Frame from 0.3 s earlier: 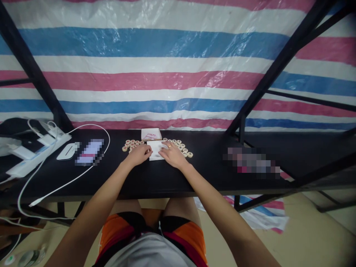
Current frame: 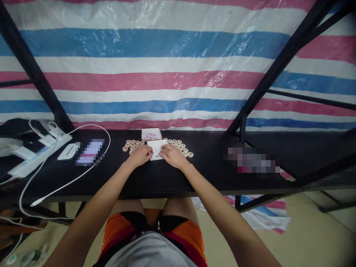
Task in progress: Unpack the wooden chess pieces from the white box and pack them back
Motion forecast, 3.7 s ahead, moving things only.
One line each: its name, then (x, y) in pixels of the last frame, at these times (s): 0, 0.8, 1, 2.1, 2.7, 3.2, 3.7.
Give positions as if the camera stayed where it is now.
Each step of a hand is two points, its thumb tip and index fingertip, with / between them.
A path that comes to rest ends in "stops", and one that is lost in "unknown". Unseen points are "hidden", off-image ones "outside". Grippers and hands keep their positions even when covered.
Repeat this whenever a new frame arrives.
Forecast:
round wooden chess piece: hidden hidden hidden hidden (170, 142) (180, 142) hidden
left hand: (152, 153)/(151, 156) (153, 153)/(153, 155) (153, 153)/(152, 155) (154, 152)/(157, 149) (127, 144)/(126, 142) (122, 152)/(118, 151) (125, 145)/(122, 146)
right hand: (160, 154)/(160, 154) (159, 154)/(158, 151) (159, 156)/(157, 154) (161, 160)/(153, 153) (173, 146)/(169, 139) (181, 144)/(178, 140) (167, 144)/(164, 142)

